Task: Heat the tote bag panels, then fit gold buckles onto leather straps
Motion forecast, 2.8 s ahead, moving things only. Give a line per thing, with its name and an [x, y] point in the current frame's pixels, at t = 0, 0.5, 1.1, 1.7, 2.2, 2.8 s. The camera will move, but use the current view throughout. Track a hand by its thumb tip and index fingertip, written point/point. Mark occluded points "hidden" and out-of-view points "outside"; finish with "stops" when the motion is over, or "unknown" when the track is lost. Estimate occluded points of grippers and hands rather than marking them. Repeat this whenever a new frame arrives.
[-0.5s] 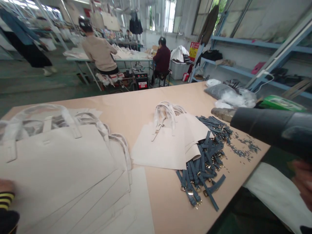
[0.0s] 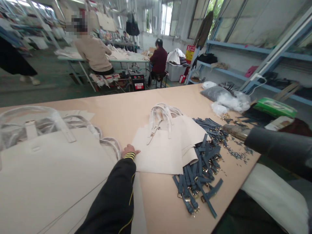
dark blue heat gun: hidden [276, 184] [194, 185] [216, 170] [235, 161] outside
cream tote panel with handle and buckle strap: [158, 151] [183, 198] [190, 202] [177, 200] [175, 196] [163, 186]
left hand: [142, 150]/[134, 147] [158, 210]/[154, 200] [171, 220]/[167, 208] [155, 231]/[147, 223] outside/[147, 231] outside

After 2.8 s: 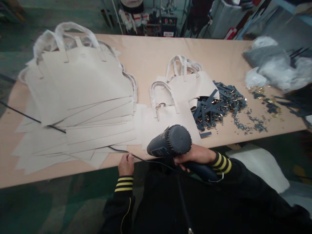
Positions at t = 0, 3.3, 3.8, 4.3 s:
dark blue heat gun: [172, 142] hidden hidden [147, 66]
cream tote panel with handle: [84, 83] [81, 81] [65, 67] [44, 50]
left hand: [129, 155]/[132, 154] [125, 103]/[129, 102] unknown

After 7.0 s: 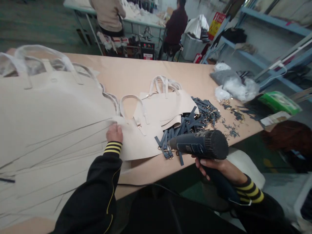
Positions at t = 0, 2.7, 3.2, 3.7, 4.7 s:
dark blue heat gun: [201, 144] hidden hidden [164, 113] [182, 95]
cream tote panel with handle and buckle strap: [139, 138] hidden [23, 145] stops
cream tote panel with handle and buckle strap: [167, 107] [167, 107] [165, 102] [148, 143] [146, 139]

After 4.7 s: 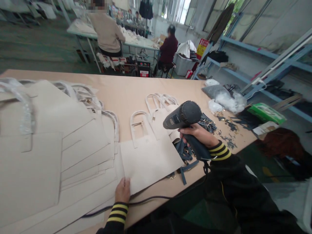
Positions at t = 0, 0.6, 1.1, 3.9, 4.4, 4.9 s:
dark blue heat gun: [183, 116] [173, 130] [155, 188] hidden [173, 131] [155, 130]
cream tote panel with handle and buckle strap: [149, 161] [150, 164] [91, 182] stops
cream tote panel with handle and buckle strap: [162, 122] [162, 122] [162, 122] hidden hidden [145, 165]
left hand: [128, 179]/[128, 181] [129, 187]/[130, 189] unknown
right hand: [181, 130]/[180, 131] [171, 144]/[173, 145] [161, 216]/[159, 210] unknown

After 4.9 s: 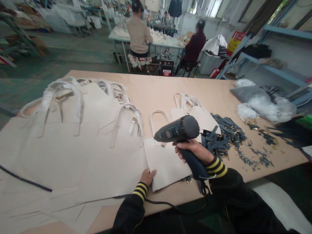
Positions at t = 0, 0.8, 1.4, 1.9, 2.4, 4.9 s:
dark blue heat gun: [179, 130] [196, 127] [203, 135] [192, 176] [217, 191] outside
cream tote panel with handle and buckle strap: [167, 162] [173, 164] [175, 161] [171, 165] [174, 163] [79, 160]
small stack of cream tote panels: [202, 119] [202, 119] [202, 119] [202, 119] [202, 119] [172, 126]
left hand: [155, 170]/[156, 172] [156, 168]/[156, 165] [151, 143]/[149, 137] [136, 188]/[137, 185] [151, 162]/[145, 161] [145, 138]/[144, 136]
right hand: [177, 145]/[174, 145] [193, 141]/[193, 142] [199, 150]/[197, 149] [198, 198]/[194, 194] [225, 225]/[219, 220] outside/[275, 163]

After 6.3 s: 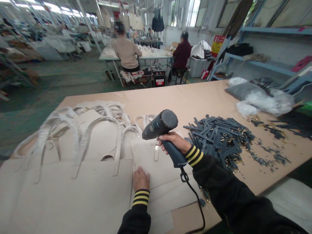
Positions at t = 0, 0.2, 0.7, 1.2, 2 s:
dark blue heat gun: [161, 125] [179, 128] [181, 129] [187, 159] [256, 177]
small stack of cream tote panels: [157, 164] [162, 161] [166, 161] [169, 168] [202, 180]
left hand: [146, 173]/[140, 167] [148, 172]/[142, 168] [151, 173]/[144, 170] [146, 170]/[147, 171] [152, 162]/[152, 164]
right hand: [160, 138]/[159, 140] [177, 141]/[177, 142] [179, 142]/[177, 145] [193, 182]/[187, 180] [260, 207]/[246, 199]

